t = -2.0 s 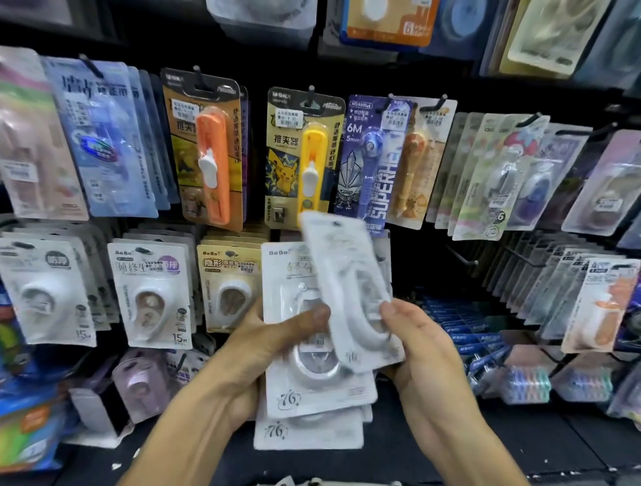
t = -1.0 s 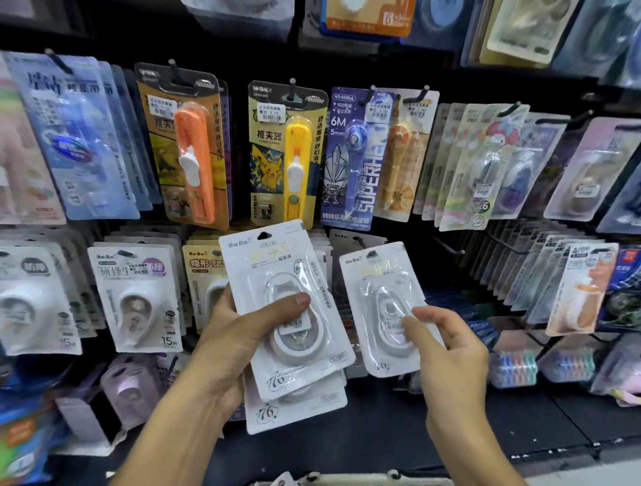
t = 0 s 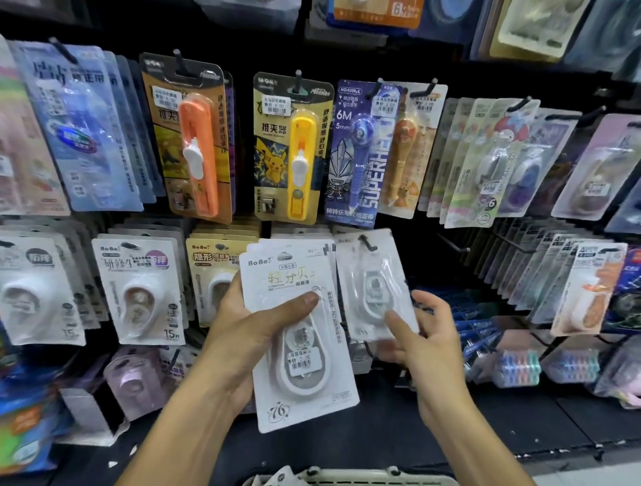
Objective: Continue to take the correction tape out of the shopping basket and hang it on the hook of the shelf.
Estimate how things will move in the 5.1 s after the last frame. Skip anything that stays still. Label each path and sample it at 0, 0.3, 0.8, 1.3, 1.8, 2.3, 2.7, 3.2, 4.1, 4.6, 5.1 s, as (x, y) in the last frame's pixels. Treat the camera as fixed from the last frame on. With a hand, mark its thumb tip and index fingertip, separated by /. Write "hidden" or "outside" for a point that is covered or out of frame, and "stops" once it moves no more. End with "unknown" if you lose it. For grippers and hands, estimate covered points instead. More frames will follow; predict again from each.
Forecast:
white correction tape pack: (376, 286) (346, 247) hidden hidden hidden hidden hidden hidden hidden hidden hidden
white correction tape pack: (298, 341) (314, 331) (380, 298) hidden hidden hidden hidden hidden hidden hidden hidden
white correction tape pack: hidden hidden (296, 314) (349, 290) (364, 275) hidden hidden hidden hidden hidden hidden
white correction tape pack: hidden hidden hidden (297, 320) (295, 307) (369, 305) (394, 304) (392, 306) (349, 274) stops
left hand: (323, 318)/(295, 271) (336, 305)/(305, 273) (306, 295)/(284, 264) (309, 293)/(294, 272) (288, 293)/(281, 264) (316, 300)/(307, 260) (326, 319)/(313, 269) (327, 327)/(311, 271) (315, 385)/(310, 330) outside (292, 463)/(287, 470)
right hand: (389, 309)/(409, 290) (330, 345)/(342, 315) (395, 309)/(397, 290) (357, 314)/(368, 297) (383, 310)/(407, 279) (384, 312)/(407, 280) (417, 302)/(420, 304) (413, 308)/(411, 311) (360, 470)/(349, 460) outside outside

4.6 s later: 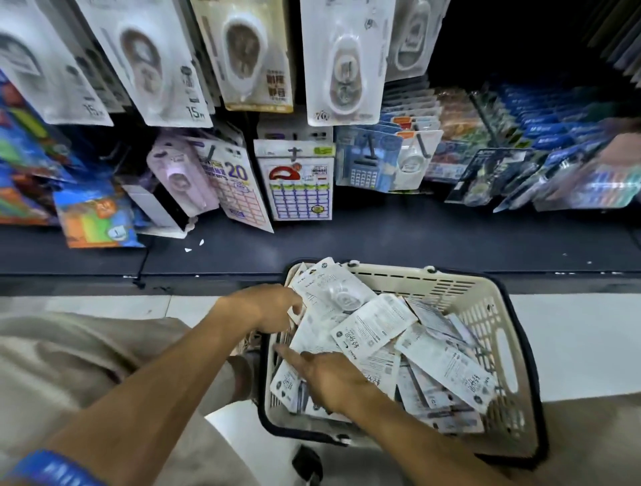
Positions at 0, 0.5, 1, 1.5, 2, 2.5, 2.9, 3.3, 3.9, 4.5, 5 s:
white correction tape pack: hidden (345, 278) (275, 264) (321, 290) (298, 278) (288, 289) hidden hidden hidden hidden hidden
white correction tape pack: hidden hidden (324, 291) (361, 324) (356, 271) (339, 264) (324, 317) (260, 300) (280, 303) (302, 307) hidden
white correction tape pack: hidden hidden hidden hidden hidden hidden (318, 256) (272, 243) (283, 250) (279, 244) (230, 254)
white correction tape pack: hidden hidden hidden hidden hidden hidden hidden (305, 310) (306, 265) (315, 243) (257, 252)
left hand: (284, 314)/(299, 312) (333, 242)/(329, 251) (287, 255)/(280, 243) (334, 281)/(325, 259) (304, 265)/(294, 248) (303, 244)/(303, 241) (327, 237)/(322, 234) (288, 240)/(264, 219) (302, 239)/(294, 214) (325, 226)/(296, 212) (275, 246)/(238, 186)
right hand: (324, 375)/(283, 341) (338, 267)/(343, 283) (337, 288)/(337, 288) (365, 298)/(363, 289) (376, 267)/(364, 274) (354, 249)/(342, 254) (339, 239)/(340, 254) (312, 297)/(318, 287) (309, 217)/(303, 223) (332, 211)/(322, 224) (291, 332)/(311, 304)

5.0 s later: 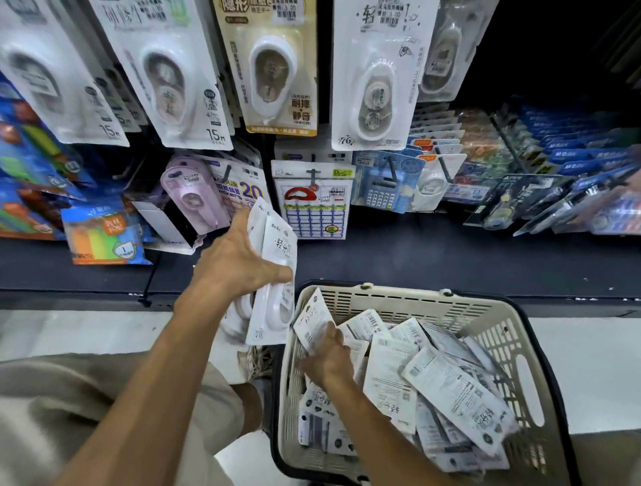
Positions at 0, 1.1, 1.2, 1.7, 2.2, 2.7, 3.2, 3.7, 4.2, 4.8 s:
white correction tape pack: hidden (354, 193) (363, 199) (356, 203) (376, 205) (378, 200) (386, 201) (402, 128) (401, 112) (515, 74)
white correction tape pack: (245, 281) (324, 71) (333, 79) (337, 92) (365, 97) (372, 78) (381, 75) (487, 28) (497, 32) outside
white correction tape pack: (275, 281) (438, 49) (450, 47) (444, 56) (461, 58) (547, 46) (525, 11) outside hidden hidden
white correction tape pack: (316, 323) (545, 120) (548, 74) (569, 41) outside hidden hidden hidden hidden hidden
left hand: (294, 273)/(255, 208) outside outside (453, 12)/outside (473, 46)/outside (428, 42)/(372, 13) (443, 48)/(374, 7) (440, 79)/(400, 8) (426, 41)/outside (404, 21)/outside
right hand: (303, 358)/(324, 327) (562, 133)/(557, 120) (558, 91)/(557, 59) (557, 56)/(582, 22) (470, 78)/(488, 6) (544, 64)/(575, 11) (508, 68)/(533, 9) (538, 53)/(541, 39) (508, 77)/(519, 45) (534, 68)/(568, 35)

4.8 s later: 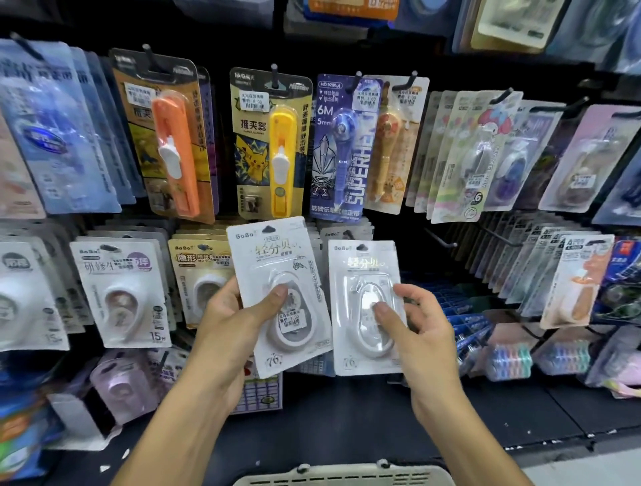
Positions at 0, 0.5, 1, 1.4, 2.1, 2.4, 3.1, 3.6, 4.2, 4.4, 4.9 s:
white correction tape pack: (280, 296) (293, 295) (366, 304) (345, 265) (331, 247) stops
white correction tape pack: (367, 306) (347, 267) (348, 233) hidden hidden hidden hidden hidden hidden hidden hidden
white correction tape pack: hidden hidden hidden hidden hidden outside outside (346, 461) hidden hidden hidden
white correction tape pack with round logo: hidden hidden hidden hidden hidden hidden outside outside outside (309, 482) hidden
left hand: (289, 293)/(283, 267) (296, 288)/(294, 269) (313, 302)/(305, 260) (314, 320)/(303, 267) outside outside outside outside outside/(311, 473) outside/(313, 463) outside/(326, 474)
right hand: (374, 305)/(388, 288) (346, 299)/(360, 268) (377, 312)/(376, 291) (347, 270)/(353, 257) outside outside outside (371, 484)/outside outside (395, 469)/(387, 478) outside

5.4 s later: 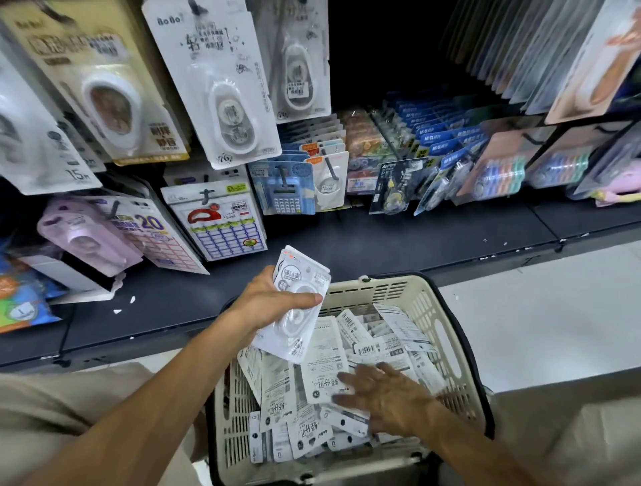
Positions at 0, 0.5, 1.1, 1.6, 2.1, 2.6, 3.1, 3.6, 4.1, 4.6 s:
white correction tape pack: hidden hidden (323, 251) (305, 208) (346, 189) (290, 51) outside outside outside outside
white correction tape pack with round logo: (292, 306) (278, 300) (287, 284) (284, 246) (301, 227) (243, 128) (267, 58) (311, 90) (331, 97) (327, 100)
white correction tape pack with round logo: hidden (375, 341) (321, 321) (313, 283) (330, 278) (317, 166) (349, 102) (395, 47) (456, 55) (480, 31)
white correction tape pack with round logo: hidden hidden (395, 319) (389, 253) (396, 272) (417, 82) (462, 32) outside stops
left hand: (320, 300)/(297, 279) (311, 293)/(284, 278) (331, 303)/(314, 277) (331, 267)/(305, 234) (352, 257)/(331, 219) (317, 131)/(301, 112) (349, 76)/(328, 48) (363, 72)/(327, 49) (365, 93)/(338, 60) (364, 88)/(334, 58)
right hand: (373, 416)/(332, 392) (366, 296)/(356, 304) (396, 331)/(389, 313) (408, 236)/(405, 236) (371, 208)/(387, 210) (428, 112)/(420, 101) (474, 63)/(485, 44) (418, 48)/(403, 78) (482, 50)/(471, 54) (511, 25)/(513, 40)

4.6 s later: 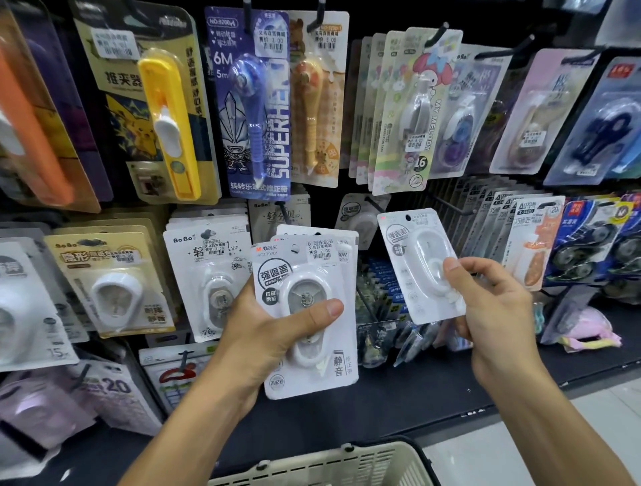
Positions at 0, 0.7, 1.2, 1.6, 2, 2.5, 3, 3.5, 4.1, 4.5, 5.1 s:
white correction tape pack: (335, 235) (342, 236) (348, 237) (342, 235) (341, 235) (309, 301) (303, 294) (315, 291) (293, 241) (287, 270) (287, 270)
white correction tape pack with round logo: hidden (319, 372) (321, 313) (316, 308) (317, 309) (373, 268) (382, 252) stops
white correction tape pack with round logo: (306, 316) (322, 296) (420, 266) (420, 267) (403, 254) hidden hidden hidden hidden hidden hidden
white correction tape pack with round logo: (423, 266) (370, 230) hidden hidden hidden hidden hidden hidden hidden hidden hidden
left hand: (335, 320)/(312, 274) (338, 312)/(317, 274) (341, 326)/(323, 275) (336, 316)/(313, 269) (337, 316)/(312, 269) (315, 295)/(302, 259) (303, 290)/(296, 261) (283, 287)/(285, 276) (240, 319)/(247, 282) outside outside
right hand: (445, 258)/(449, 269) (357, 304)/(359, 292) (443, 268)/(449, 275) (440, 268)/(442, 271) (419, 278)/(430, 259) (396, 287)/(401, 276) (395, 295)/(419, 261) (317, 310)/(320, 270) (296, 274)/(320, 257) outside outside

